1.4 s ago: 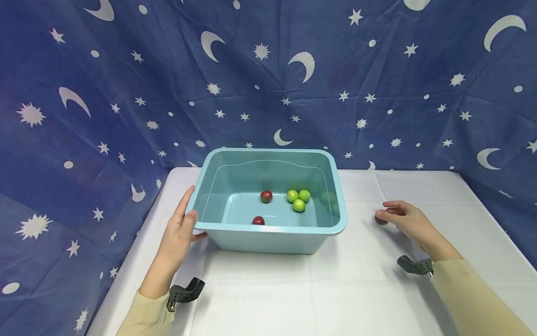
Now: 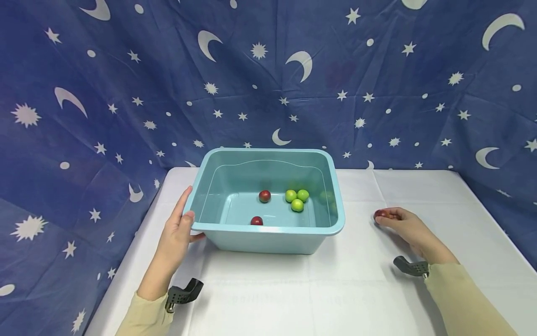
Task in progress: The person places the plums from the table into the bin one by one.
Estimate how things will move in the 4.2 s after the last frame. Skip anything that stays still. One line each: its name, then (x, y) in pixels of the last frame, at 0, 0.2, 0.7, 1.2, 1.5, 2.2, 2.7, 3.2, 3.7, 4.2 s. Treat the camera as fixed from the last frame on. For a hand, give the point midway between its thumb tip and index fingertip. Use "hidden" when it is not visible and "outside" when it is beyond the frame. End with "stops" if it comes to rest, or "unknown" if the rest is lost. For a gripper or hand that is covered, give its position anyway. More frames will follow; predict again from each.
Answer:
dark red plum: (381, 217) (381, 216) (382, 213) (375, 186) (357, 169) (320, 151) (291, 158) (278, 173) (277, 179) (276, 178)
right hand: (377, 215) (378, 215) (379, 214) (371, 186) (354, 171) (317, 155) (289, 161) (276, 178) stops

